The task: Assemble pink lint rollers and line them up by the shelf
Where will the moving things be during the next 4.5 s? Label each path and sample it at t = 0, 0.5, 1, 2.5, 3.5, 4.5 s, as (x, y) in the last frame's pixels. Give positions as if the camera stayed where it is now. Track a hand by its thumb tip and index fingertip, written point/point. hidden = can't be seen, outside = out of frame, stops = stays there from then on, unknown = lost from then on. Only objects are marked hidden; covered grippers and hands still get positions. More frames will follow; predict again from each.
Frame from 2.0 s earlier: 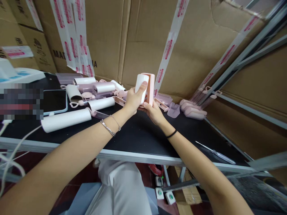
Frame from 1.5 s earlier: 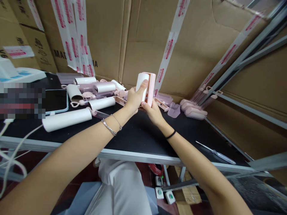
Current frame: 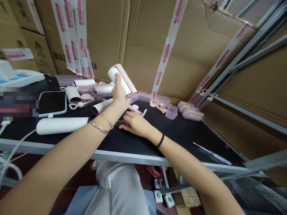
white lint roll in pink roller head: (122, 81) (140, 89) (144, 95) (145, 98) (168, 97) (168, 94)
translucent pink handle with heart loop: (119, 124) (171, 94) (167, 97) (171, 98) (188, 105) (185, 98)
translucent purple roller cover: hidden hidden hidden hidden (134, 96) (154, 94)
left hand: (115, 73)/(126, 81) (143, 83)/(143, 89) (150, 91)/(145, 94) (150, 93)/(148, 98) (133, 101)/(132, 92) (156, 103)/(147, 87)
right hand: (118, 129)/(121, 125) (163, 94)/(165, 94) (166, 93)/(166, 96) (162, 103)/(165, 96) (183, 98)/(181, 101) (182, 90)/(178, 97)

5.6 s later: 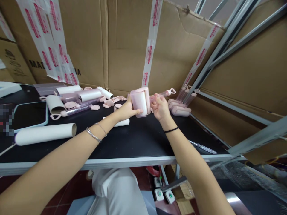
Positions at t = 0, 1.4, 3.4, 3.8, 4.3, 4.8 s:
white lint roll in pink roller head: (142, 102) (187, 118) stops
translucent pink handle with heart loop: (161, 95) hidden (195, 106) stops
translucent purple roller cover: (137, 103) (186, 119) stops
white lint roll: (122, 122) (119, 119) hidden (133, 108) (137, 105) (151, 98)
left hand: (144, 112)/(138, 96) (135, 114)/(133, 108) unknown

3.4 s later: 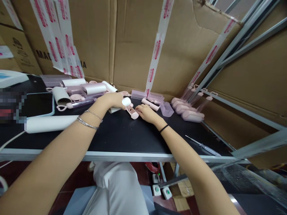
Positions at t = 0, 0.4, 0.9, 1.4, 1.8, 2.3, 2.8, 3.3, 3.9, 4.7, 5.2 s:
white lint roll: hidden (138, 103) (143, 100) (158, 94) (150, 98) (149, 98) (142, 100) (144, 100) (149, 105) (139, 96) (137, 100)
round pink end cap: hidden hidden hidden hidden (136, 105) (133, 98) (131, 101) (133, 103) (149, 114) (143, 103) (140, 102)
right hand: (137, 111)/(135, 110) (149, 103)/(143, 95) (142, 101)/(142, 92) (163, 91)/(167, 88) (154, 94)/(159, 92) (153, 95)/(158, 93) (145, 98)/(150, 95) (149, 97)/(152, 95) (153, 94)/(148, 97) (137, 113)/(139, 114) (139, 111)/(135, 109)

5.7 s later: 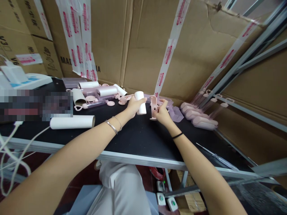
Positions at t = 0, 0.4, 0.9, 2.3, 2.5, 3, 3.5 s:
white lint roll: (140, 103) (147, 108) (145, 104) (144, 94) (144, 94) (143, 98) (140, 99)
pink roller frame: (154, 107) (157, 102) (155, 103) (150, 97) (151, 97) (150, 100) (147, 101)
left hand: (147, 99)/(142, 94) (155, 107)/(151, 98) (152, 99)/(147, 91) (150, 87)/(148, 93) (150, 87)/(148, 94) (149, 90)/(148, 98) (143, 90)/(145, 99)
right hand: (155, 111)/(158, 101) (152, 107)/(154, 103) (149, 106)/(149, 103) (142, 107)/(142, 105) (142, 108)/(142, 105) (141, 111)/(142, 107) (142, 111)/(141, 107)

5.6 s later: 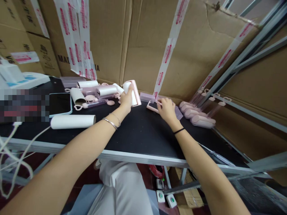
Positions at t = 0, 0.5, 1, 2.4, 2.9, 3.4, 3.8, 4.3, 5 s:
white lint roll: (130, 94) (134, 97) hidden (147, 101) (176, 102) (163, 119) (161, 113) (166, 103) (157, 105)
pink roller frame: (136, 93) (141, 97) hidden (154, 101) (183, 104) (167, 116) (168, 110) (173, 104) (164, 105)
translucent pink handle with heart loop: (93, 104) (87, 104) (157, 74) (174, 100) (195, 110) (180, 108) (179, 101) (189, 107) (183, 105)
translucent purple roller cover: (178, 113) (178, 113) (178, 113) (178, 113) (177, 113) (175, 113) (162, 95) (156, 105) (156, 105)
left hand: (132, 83)/(132, 90) (139, 89)/(137, 95) unknown
right hand: (158, 104)/(157, 102) (93, 104)/(90, 104) (144, 76)/(144, 79) (170, 96)/(168, 99) (192, 104)/(187, 106) (171, 107)/(173, 109) (171, 99)/(169, 104) (186, 101)/(182, 104) (176, 100)/(168, 103)

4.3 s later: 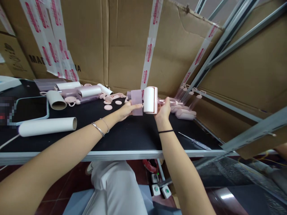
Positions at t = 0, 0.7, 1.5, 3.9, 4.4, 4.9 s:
white lint roll: (149, 100) (138, 102) (193, 121) stops
pink roller frame: (156, 100) (145, 101) (194, 118) stops
translucent pink handle with heart loop: (169, 102) (162, 100) (203, 108) stops
translucent purple roller cover: (137, 102) (136, 102) (192, 123) stops
white lint roll: (48, 126) (48, 126) (48, 126) (134, 104) (133, 103) (141, 101)
left hand: (143, 103)/(142, 101) (144, 101)/(143, 97) (136, 102)/(133, 100) (123, 106)/(121, 104) (134, 96)/(134, 98) (124, 94)/(120, 92)
right hand: (168, 97)/(164, 100) (157, 96)/(151, 100) (201, 115)/(201, 112) (131, 111)/(136, 105) (129, 109)/(134, 105) (136, 101)/(141, 89)

